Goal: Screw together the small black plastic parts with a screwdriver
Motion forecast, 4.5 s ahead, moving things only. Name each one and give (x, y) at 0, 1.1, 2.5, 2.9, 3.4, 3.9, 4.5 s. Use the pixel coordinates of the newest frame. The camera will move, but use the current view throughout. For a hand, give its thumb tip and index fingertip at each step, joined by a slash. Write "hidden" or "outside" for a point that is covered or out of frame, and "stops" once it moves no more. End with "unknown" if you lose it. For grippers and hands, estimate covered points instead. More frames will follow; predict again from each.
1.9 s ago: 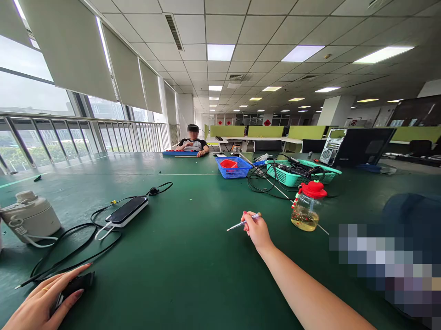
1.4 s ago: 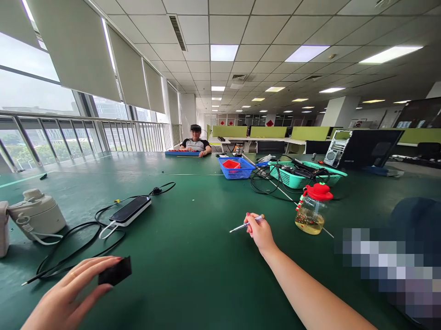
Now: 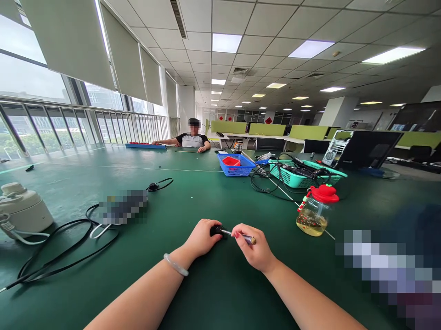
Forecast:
slim screwdriver with clear handle: (239, 236) (233, 253) (232, 257) (227, 261) (230, 257) (232, 245) (238, 230)
right hand: (236, 233)/(234, 240) (230, 251)/(228, 257) (228, 253)/(228, 258) (223, 262)/(226, 262) (224, 250)/(227, 256) (227, 240)/(228, 246) (233, 227)/(232, 233)

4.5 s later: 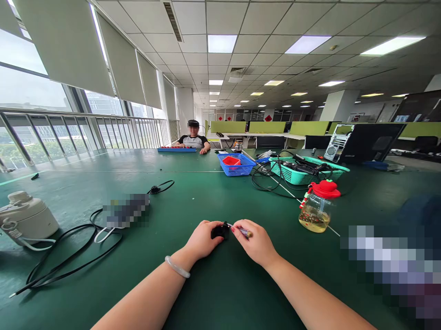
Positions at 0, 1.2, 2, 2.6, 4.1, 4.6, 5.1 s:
slim screwdriver with clear handle: (240, 230) (242, 228) (241, 223) (235, 227) (234, 229) (243, 221) (239, 220)
left hand: (221, 239)/(225, 225) (223, 243)/(226, 229) (224, 245)/(226, 229) (224, 245)/(227, 231) (226, 241)/(230, 230) (218, 226)/(224, 215) (213, 230)/(216, 229)
right hand: (234, 227)/(234, 233) (235, 223)/(239, 231) (241, 220)/(243, 214) (238, 228)/(236, 215) (235, 230)/(231, 220) (248, 224)/(249, 216) (244, 220)/(242, 213)

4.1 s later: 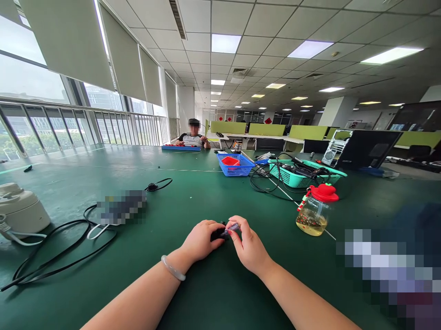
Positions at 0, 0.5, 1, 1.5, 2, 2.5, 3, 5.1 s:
slim screwdriver with clear handle: (232, 229) (241, 222) (237, 220) (236, 220) (237, 221) (237, 224) (240, 224) (235, 228)
left hand: (223, 241)/(227, 231) (215, 226)/(221, 215) (210, 230)/(213, 229) (212, 227)/(217, 226) (219, 237)/(221, 232) (225, 242)/(224, 226) (224, 242)/(225, 233) unknown
right hand: (233, 230)/(229, 221) (246, 225)/(248, 217) (242, 221)/(240, 214) (241, 222)/(238, 215) (242, 221)/(239, 214) (241, 224)/(238, 215) (246, 221)/(245, 213) (240, 224)/(239, 213)

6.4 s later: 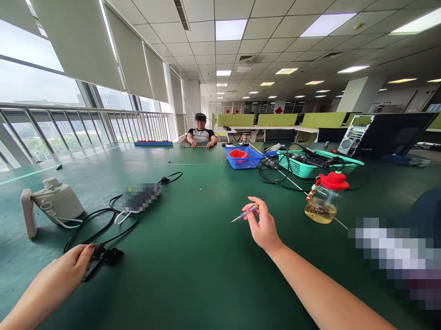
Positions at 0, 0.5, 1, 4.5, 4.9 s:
left hand: (92, 244)/(93, 253) (103, 250)/(94, 264) (106, 251)/(106, 237) unknown

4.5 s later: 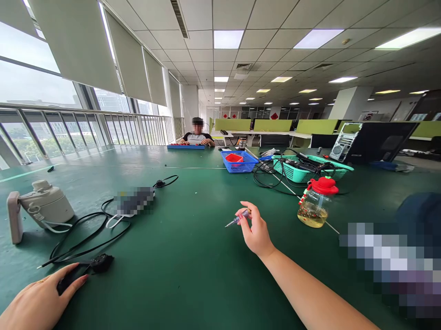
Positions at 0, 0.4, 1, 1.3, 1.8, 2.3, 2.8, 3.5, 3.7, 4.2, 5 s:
slim screwdriver with clear handle: (237, 219) (238, 220) (238, 218) (238, 218) (242, 221) (244, 216) (238, 229) (232, 244) (233, 248) (232, 247) (234, 242)
black plastic housing: hidden (102, 262) (103, 260) (105, 262) (219, 231) (226, 227) (223, 227) stops
right hand: (242, 215)/(241, 204) (243, 215)/(241, 205) (243, 215)/(241, 205) (243, 215)/(241, 204) (242, 217)/(239, 205) (239, 216)/(239, 210) (232, 223)/(238, 233) (222, 245)/(232, 249) (218, 257)/(232, 253) (220, 246)/(230, 250) (224, 236)/(232, 246)

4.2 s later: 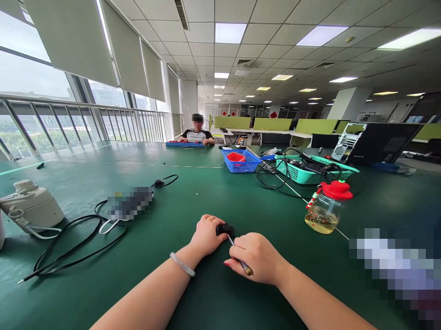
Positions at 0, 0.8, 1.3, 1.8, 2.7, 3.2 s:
slim screwdriver with clear handle: (240, 258) (241, 251) (249, 226) (252, 219) (250, 226) (251, 224)
small black plastic insert: hidden hidden hidden (229, 221) (237, 208) (237, 208)
right hand: (227, 257)/(237, 260) (231, 245)/(239, 256) (251, 214)/(249, 230) (264, 206)/(255, 216) (247, 214)/(245, 228) (251, 210)/(248, 225)

